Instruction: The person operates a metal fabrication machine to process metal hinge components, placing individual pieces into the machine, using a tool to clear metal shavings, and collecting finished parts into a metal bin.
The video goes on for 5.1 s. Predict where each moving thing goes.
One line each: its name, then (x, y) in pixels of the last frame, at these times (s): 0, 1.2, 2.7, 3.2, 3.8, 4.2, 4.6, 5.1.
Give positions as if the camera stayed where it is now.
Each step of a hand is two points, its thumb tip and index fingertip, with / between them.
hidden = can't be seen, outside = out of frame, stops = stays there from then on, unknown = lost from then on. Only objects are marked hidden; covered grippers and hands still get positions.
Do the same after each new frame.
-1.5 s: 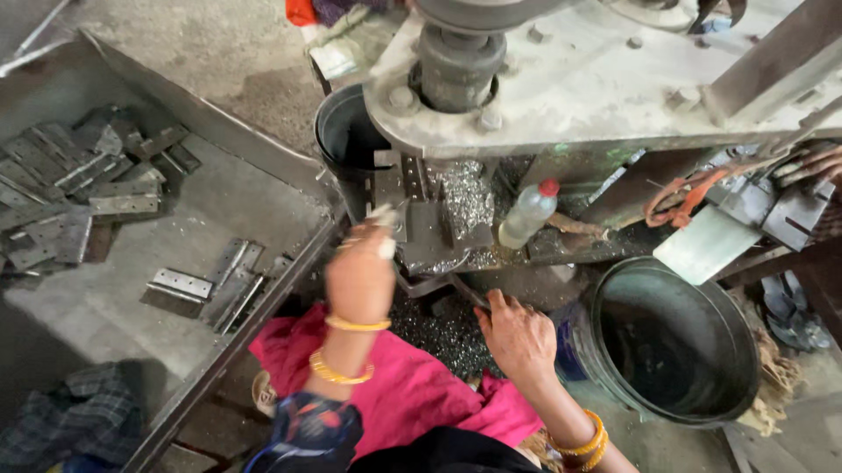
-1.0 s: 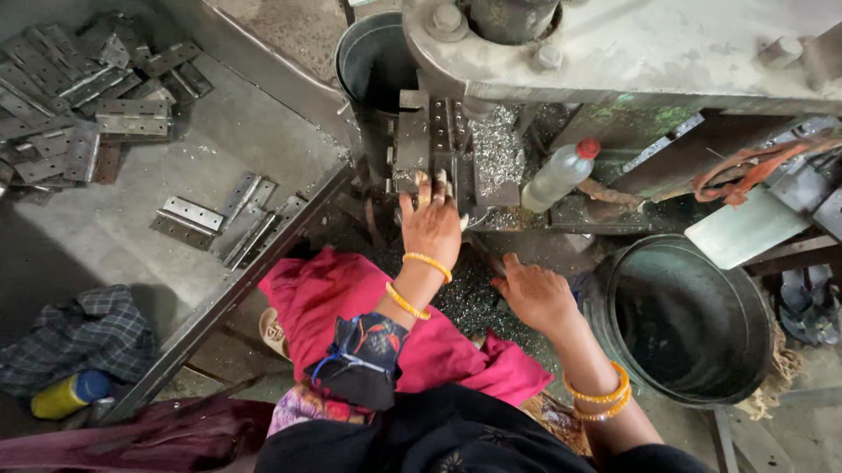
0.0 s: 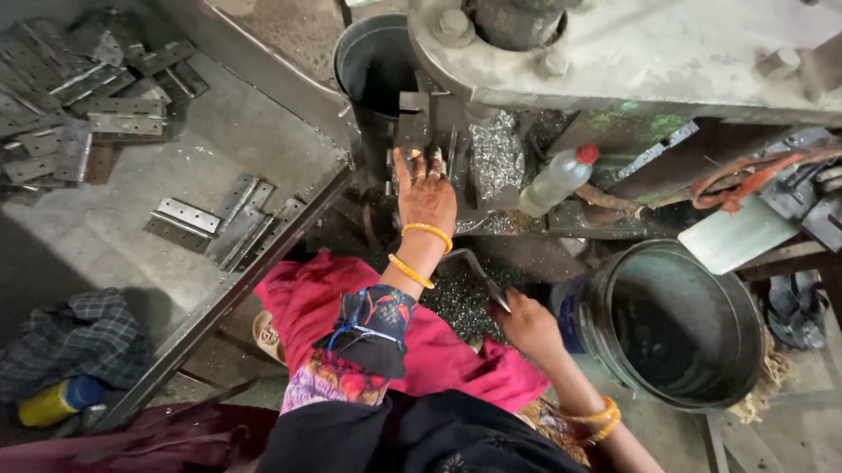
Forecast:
steel hinge with holes: (447, 145) (454, 204) (445, 179) (444, 177) (447, 157) (445, 151) (446, 140) (437, 161)
left hand: (442, 187)/(437, 167) (432, 241)/(432, 213) (444, 206)/(438, 194) (444, 214)/(439, 198) (444, 196)/(442, 178) (443, 192)/(436, 176) (442, 182)/(438, 166) (380, 217)/(376, 179)
right hand: (495, 305)/(511, 292) (497, 278)/(511, 262) (486, 290)/(509, 266) (485, 297)/(510, 276) (496, 309)/(513, 298) (493, 313)/(508, 304) (494, 309)/(511, 293) (484, 316)/(505, 292)

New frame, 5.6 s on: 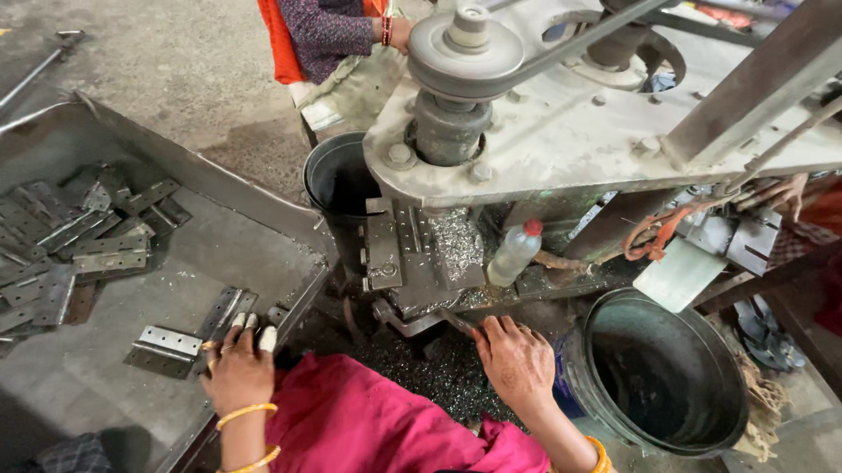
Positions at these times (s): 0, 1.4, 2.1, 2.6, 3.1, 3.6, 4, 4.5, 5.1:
bent metal lever handle: (451, 319) (455, 335) (456, 338) (456, 342) (461, 341) (465, 339) (466, 343) (466, 343) (458, 342)
steel hinge with holes: (243, 335) (207, 345) (211, 341) (217, 354) (218, 345) (216, 339) (212, 335) hidden hidden
left hand: (270, 340)/(248, 325) (228, 350)/(180, 334) (212, 364)/(180, 350) (231, 359)/(180, 355) (229, 361)/(191, 344) (225, 357)/(184, 345) (197, 362)/(169, 348) (278, 375)/(229, 356) (245, 383)/(242, 362)
right hand: (476, 332)/(490, 332) (458, 383)/(471, 355) (470, 350)/(485, 348) (479, 349)/(491, 348) (483, 344)/(494, 346) (484, 347)/(496, 348) (486, 349)/(498, 349) (488, 347)/(499, 339) (485, 354)/(494, 343)

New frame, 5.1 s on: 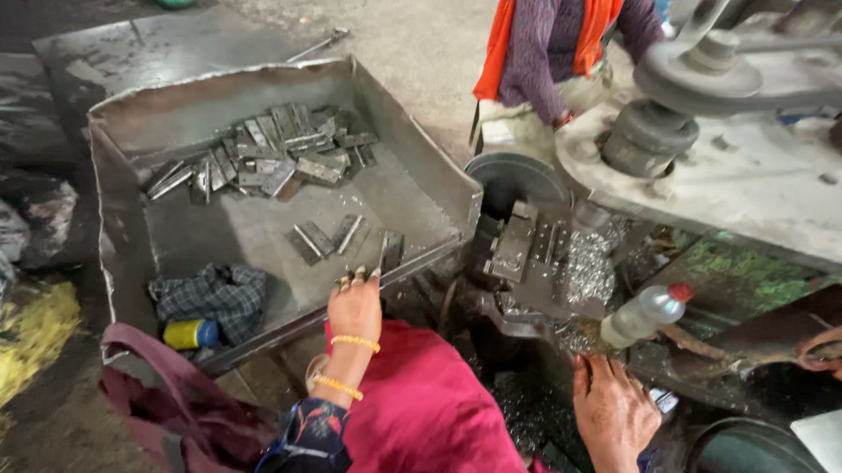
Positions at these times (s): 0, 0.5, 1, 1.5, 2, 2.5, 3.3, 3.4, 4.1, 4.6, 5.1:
bent metal lever handle: (555, 342) (562, 330) (561, 355) (568, 358) (561, 344) (561, 343) (560, 343) (559, 343) (560, 360) (560, 357) (556, 364)
steel hinge with holes: (550, 244) (550, 244) (550, 244) (550, 244) (550, 244) (550, 244) (550, 244) (550, 244) (557, 220) (560, 217) (564, 212)
steel hinge with holes: hidden (537, 267) (542, 255) (547, 265) (547, 265) (547, 265) (547, 265) (547, 265) (543, 258) (547, 255) (551, 250)
left hand: (371, 286)/(374, 271) (545, 304)/(550, 278) (541, 279)/(536, 262) (590, 330)/(579, 287) outside outside outside/(693, 464) outside (544, 288)/(532, 272) (542, 284)/(532, 269) (545, 282)/(535, 261)
right hand: (580, 362)/(590, 360) (570, 349)/(588, 345) (561, 386)/(583, 363) (566, 369)/(588, 367) (563, 370)/(589, 367) (561, 369)/(588, 364) (561, 370)/(585, 361) (562, 370)/(584, 360) (559, 383)/(580, 372) (564, 387)/(585, 375) (560, 394)/(581, 385)

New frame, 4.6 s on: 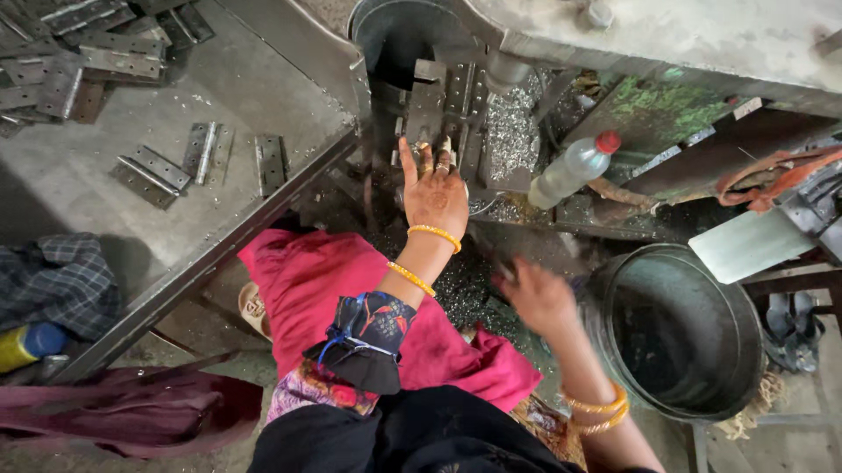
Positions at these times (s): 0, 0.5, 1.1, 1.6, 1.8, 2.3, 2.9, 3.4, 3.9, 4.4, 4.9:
steel hinge with holes: (466, 91) (469, 83) (462, 89) (467, 84) (468, 74) hidden hidden hidden hidden hidden hidden
steel hinge with holes: (458, 143) (462, 136) (457, 141) (460, 136) (462, 125) (458, 114) (460, 108) (459, 146) (459, 184) (461, 137) (458, 135)
left hand: (458, 180)/(445, 164) (461, 177)/(446, 153) (455, 176)/(446, 160) (453, 173)/(447, 153) (455, 162)/(449, 147) (452, 152)/(447, 141) (456, 139)/(452, 122) (470, 185)/(473, 164) (471, 212)/(450, 193) (455, 166)/(449, 146) (453, 170)/(447, 148)
right hand: (498, 283)/(517, 264) (494, 290)/(513, 275) (494, 289)/(513, 272) (496, 289)/(514, 278) (490, 289)/(511, 282) (490, 295)/(505, 285) (492, 297)/(509, 290) (490, 291)/(514, 270) (484, 289)/(512, 265) (486, 291)/(503, 288) (487, 297)/(503, 291)

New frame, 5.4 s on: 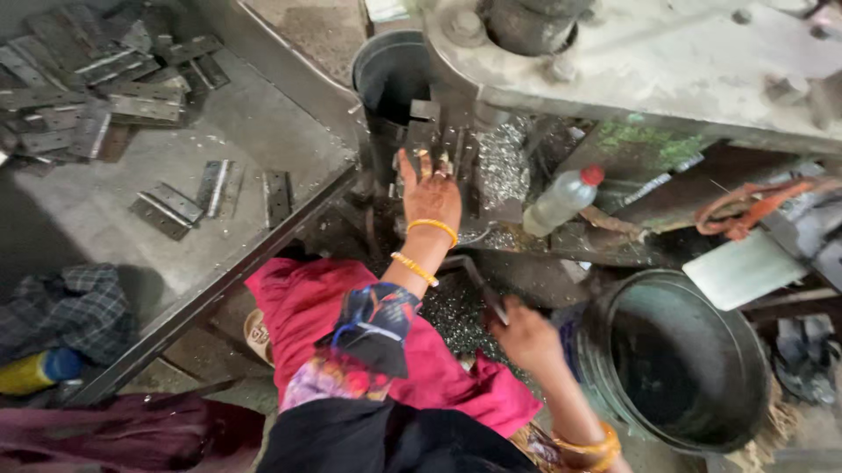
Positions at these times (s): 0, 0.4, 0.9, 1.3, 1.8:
steel hinge with holes: (218, 188) (218, 188) (218, 188) (224, 185) (236, 186)
left hand: (446, 181)/(446, 157) (453, 173)/(450, 154) (234, 204)/(201, 183) (252, 202)/(223, 185) (258, 194)/(256, 198)
right hand: (492, 317)/(508, 304) (487, 325)/(504, 319) (509, 289)/(520, 289) stops

